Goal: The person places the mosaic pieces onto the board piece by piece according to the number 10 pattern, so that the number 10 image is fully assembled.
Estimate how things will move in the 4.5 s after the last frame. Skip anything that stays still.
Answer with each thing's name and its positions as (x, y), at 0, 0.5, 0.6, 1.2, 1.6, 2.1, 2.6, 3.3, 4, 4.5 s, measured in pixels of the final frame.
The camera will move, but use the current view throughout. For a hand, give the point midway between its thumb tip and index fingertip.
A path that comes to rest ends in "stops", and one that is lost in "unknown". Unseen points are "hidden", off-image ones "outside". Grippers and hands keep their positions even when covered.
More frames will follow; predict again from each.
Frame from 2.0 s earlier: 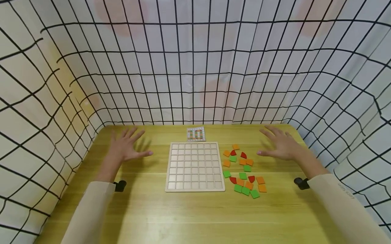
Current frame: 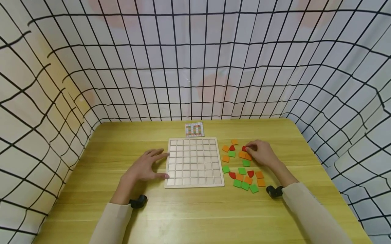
red quarter-circle tile: (244, 148) (244, 148) (244, 147) (230, 145) (215, 144) (206, 146) stops
right hand: (247, 148) (247, 149) (247, 149) (231, 147) (218, 146) (209, 147) (208, 147) (216, 142) (235, 141) (238, 143)

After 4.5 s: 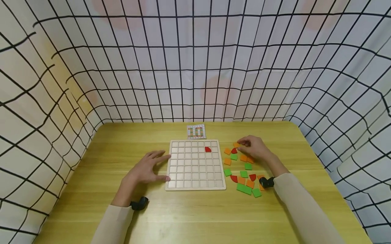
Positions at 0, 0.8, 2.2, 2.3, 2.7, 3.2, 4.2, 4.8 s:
orange square tile: (236, 145) (233, 145) (201, 148) stops
right hand: (240, 145) (236, 145) (205, 149) (205, 149) (205, 150) (208, 146) (234, 148) (239, 149)

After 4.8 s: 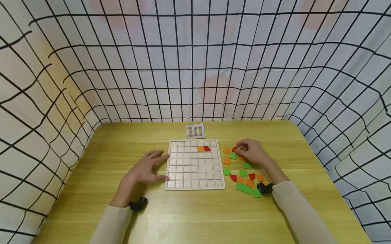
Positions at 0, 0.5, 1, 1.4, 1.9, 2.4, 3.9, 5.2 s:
red quarter-circle tile: (235, 149) (234, 149) (221, 145) (206, 146) (195, 148) stops
right hand: (238, 149) (237, 148) (224, 145) (210, 147) (198, 148) (197, 149) (236, 154) (249, 166)

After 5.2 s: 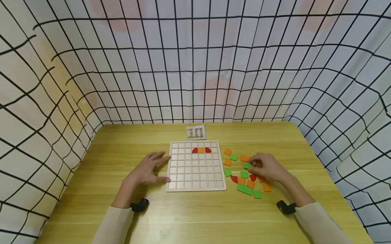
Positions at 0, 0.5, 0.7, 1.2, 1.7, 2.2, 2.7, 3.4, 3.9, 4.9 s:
green square tile: (247, 165) (236, 158) (229, 155) (215, 154) (208, 155) stops
green square tile: (234, 158) (234, 158) (234, 158) (234, 158) (234, 158) (234, 158) (234, 158) (234, 158) (234, 157) (219, 152)
right hand: (250, 167) (238, 158) (231, 156) (217, 156) (211, 157) (212, 156) (223, 153) (237, 157) (237, 159) (222, 154)

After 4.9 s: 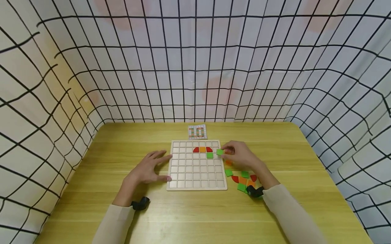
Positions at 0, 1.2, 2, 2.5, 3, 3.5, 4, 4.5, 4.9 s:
green square tile: (220, 152) (196, 155) stops
orange square tile: (245, 159) (245, 159) (245, 159) (245, 159) (245, 159) (245, 159) (244, 158) (230, 156) (217, 159)
right hand: (224, 154) (201, 156) (205, 153) (227, 152) (243, 156) (248, 160) (247, 159) (233, 157) (220, 161)

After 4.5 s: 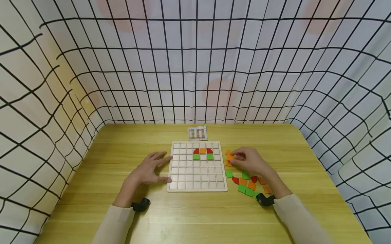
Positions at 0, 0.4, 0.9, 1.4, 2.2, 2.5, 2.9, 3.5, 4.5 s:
orange square tile: (230, 157) (218, 160) (212, 163) stops
orange square tile: (252, 161) (252, 161) (252, 161) (252, 161) (252, 161) (252, 161) (252, 161) (253, 162) (236, 156)
right hand: (233, 159) (221, 162) (215, 164) (214, 163) (228, 158) (238, 159) (250, 162) (255, 163) (238, 157)

